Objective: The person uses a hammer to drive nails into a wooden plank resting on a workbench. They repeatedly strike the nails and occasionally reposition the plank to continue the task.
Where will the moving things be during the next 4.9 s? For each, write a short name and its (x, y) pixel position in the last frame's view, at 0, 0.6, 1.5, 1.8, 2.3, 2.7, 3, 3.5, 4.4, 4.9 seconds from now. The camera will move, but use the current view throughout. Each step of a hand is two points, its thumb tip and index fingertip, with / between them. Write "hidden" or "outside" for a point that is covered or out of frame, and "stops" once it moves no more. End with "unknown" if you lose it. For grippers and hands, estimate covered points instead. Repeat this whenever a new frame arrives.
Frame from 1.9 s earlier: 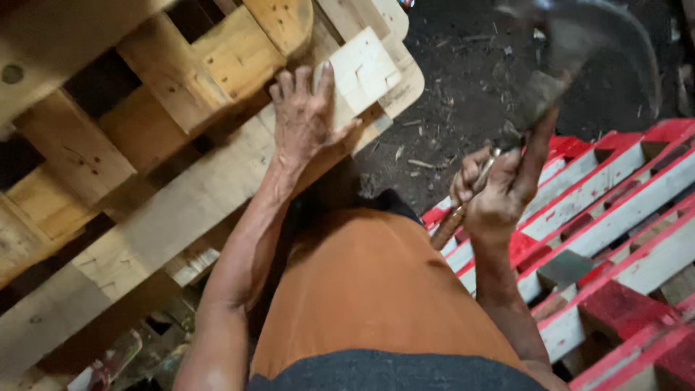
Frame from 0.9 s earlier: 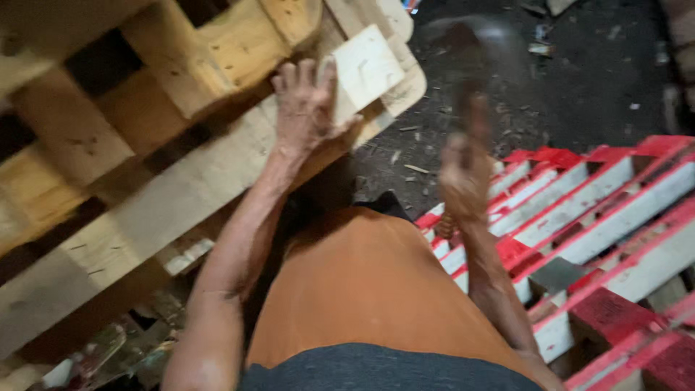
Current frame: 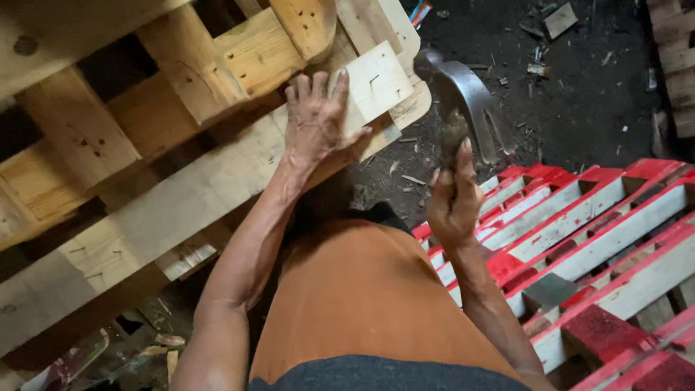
claw hammer: (456, 125) (499, 111) (508, 119) (442, 112) (425, 105) (430, 97) (419, 102) (323, 169) (251, 260) (274, 237)
long pale wooden plank: (190, 201) (203, 203) (208, 199) (208, 201) (211, 195) (219, 193) (199, 199) (118, 258) (182, 211) (190, 204)
left hand: (364, 133)/(338, 72) (388, 137)/(354, 77) (384, 140)/(354, 74) (389, 140)/(352, 76) (390, 128)/(355, 66) (392, 135)/(356, 72) (387, 126)/(358, 82) (253, 220)/(212, 178) (212, 243)/(147, 188) (213, 244)/(148, 191)
right hand: (445, 158)/(466, 124) (475, 160)/(506, 129) (455, 150)/(487, 114) (446, 154)/(460, 118) (441, 156)/(448, 116) (445, 143)/(451, 106) (434, 145)/(438, 106) (329, 208)/(333, 171) (256, 297)/(271, 260) (286, 262)/(280, 228)

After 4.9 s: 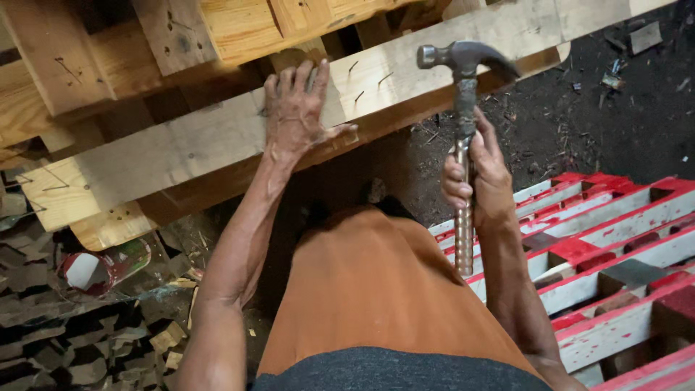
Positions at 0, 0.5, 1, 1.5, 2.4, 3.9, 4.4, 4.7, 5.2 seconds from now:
claw hammer: (465, 114) (417, 92) (398, 105) (441, 88) (453, 99) (400, 126) (400, 124) (388, 132) (408, 114)
right hand: (476, 139)/(468, 109) (442, 112)/(428, 145) (413, 123)/(393, 111) (426, 140)/(443, 93) (433, 149)/(475, 109) (417, 178)/(432, 131) (401, 183)/(422, 137) (400, 180)/(421, 134) (401, 171)/(418, 132)

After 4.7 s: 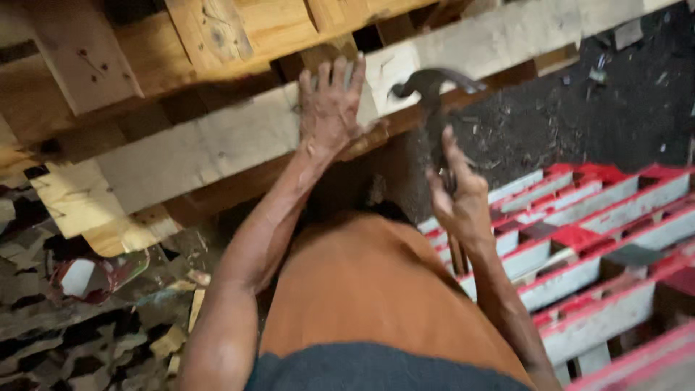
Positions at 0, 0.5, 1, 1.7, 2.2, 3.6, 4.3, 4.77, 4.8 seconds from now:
claw hammer: (434, 122) (456, 103) (458, 93) (468, 72) (450, 54) (524, 40) (413, 83) (330, 120) (314, 124)
long pale wooden plank: (376, 81) (377, 76) (376, 70) (394, 73) (389, 65) (393, 73) (374, 93) (351, 101) (358, 97)
left hand: (385, 124)/(356, 49) (384, 123)/(353, 47) (384, 123)/(354, 45) (401, 120)/(362, 49) (403, 121)/(366, 47) (400, 119)/(365, 44) (400, 125)/(372, 63) (277, 148)/(231, 101) (275, 144)/(231, 101)
right hand: (444, 170)/(472, 123) (444, 161)/(469, 121) (444, 158)/(468, 117) (457, 135)/(490, 88) (446, 129)/(475, 86) (484, 104)/(526, 58) (439, 140)/(434, 94) (355, 160)/(347, 113) (345, 163)/(334, 116)

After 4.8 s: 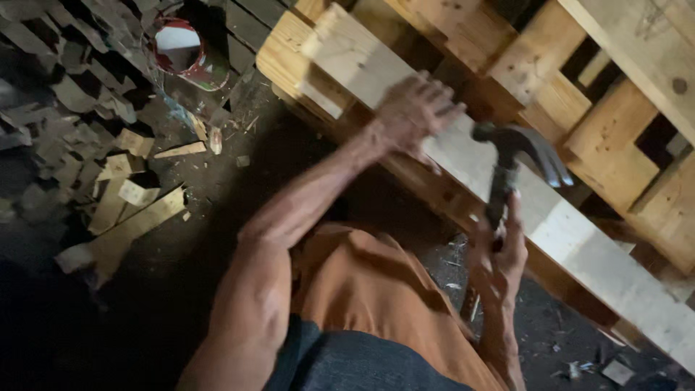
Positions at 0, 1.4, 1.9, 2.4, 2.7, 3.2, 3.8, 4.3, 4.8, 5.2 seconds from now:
claw hammer: (502, 185) (504, 77) (422, 95) (409, 75) (407, 90) (428, 88) (467, 14) outside (428, 57) (429, 63)
long pale wooden plank: (527, 204) (550, 209) (541, 207) (547, 201) (538, 201) (535, 203) (502, 189) (510, 197) (555, 209) (545, 217)
left hand: (442, 159)/(458, 108) (471, 156)/(479, 133) (466, 143)/(477, 102) (473, 171)/(491, 124) (471, 175)/(489, 124) (452, 173)/(470, 112) (452, 185)/(471, 118) (461, 183)/(475, 118) (457, 180)/(465, 124) (454, 181)/(467, 121)
right hand: (485, 226)/(517, 197) (445, 140)/(466, 104) (431, 134)/(438, 97) (423, 137)/(428, 93) (424, 134)/(431, 98) (438, 139)/(441, 92) (470, 85)/(478, 30) (470, 70)/(470, 18) (460, 103)/(452, 54) (453, 108)/(454, 68)

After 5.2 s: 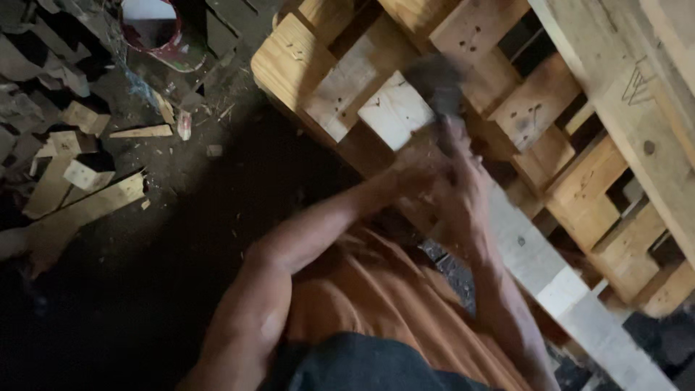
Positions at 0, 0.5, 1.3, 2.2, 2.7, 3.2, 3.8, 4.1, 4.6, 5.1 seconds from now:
claw hammer: (445, 103) (449, 89) (434, 104) (444, 99) (434, 111) (556, 183) (649, 205) (611, 168) (409, 79) (377, 32)
long pale wooden plank: (527, 252) (529, 245) (526, 249) (531, 246) (518, 239) (504, 206) (485, 196) (464, 183) (426, 158) (466, 167)
left hand: (445, 207)/(462, 149) (450, 201)/(464, 147) (457, 188)/(469, 143) (450, 188)/(473, 138) (453, 166)/(467, 141) (465, 168)/(474, 155) (446, 133)/(416, 112) (441, 149)/(432, 114) (319, 19)/(310, 25) (308, 14)/(316, 29)
right hand: (461, 149)/(471, 115) (448, 152)/(467, 109) (452, 169)/(459, 124) (452, 161)/(460, 121) (435, 166)/(445, 128) (559, 237)/(546, 221) (671, 250)/(639, 257) (648, 188)/(635, 187) outside/(413, 44) outside

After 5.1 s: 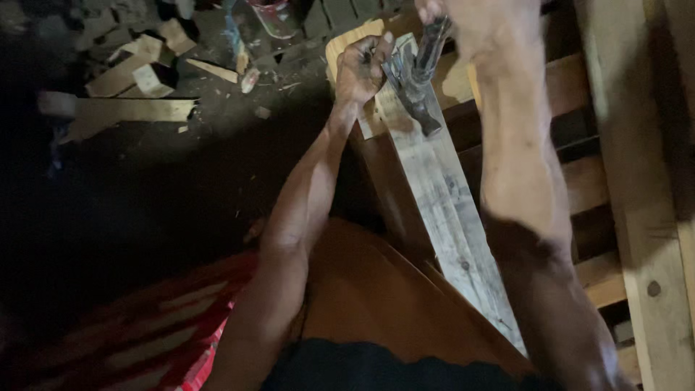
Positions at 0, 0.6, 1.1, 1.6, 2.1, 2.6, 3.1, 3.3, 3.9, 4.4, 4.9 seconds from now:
claw hammer: (426, 60) (476, 148) (491, 153) (449, 14) (493, 128) (475, 91) (393, 39) (401, 29) (491, 114) (489, 131) (552, 242)
long pale wooden plank: (447, 206) (449, 176) (454, 207) (454, 188) (460, 180) (443, 183) (439, 181) (449, 201) (460, 191) (480, 228) (480, 228)
bunch of bent nails: hidden (376, 53) (387, 49) (373, 50) (384, 35) (346, 19) (334, 64) (456, 161) (433, 100) (408, 31) (427, 114)
left hand: (386, 34)/(388, 51) (389, 18)/(386, 11) (412, 79)/(421, 74) (373, 28)/(372, 31) (391, 44)/(395, 22) outside (340, 57)/(345, 61) (440, 149)/(431, 152) (428, 145)/(429, 140) (419, 46)/(428, 33) (421, 112)/(441, 103)
right hand: outside (525, 170)/(525, 146) (636, 195)/(621, 186) outside (604, 215)/(589, 198) (617, 101)/(585, 88) outside outside (633, 179)/(602, 170) (577, 205)/(564, 190) outside/(628, 325)

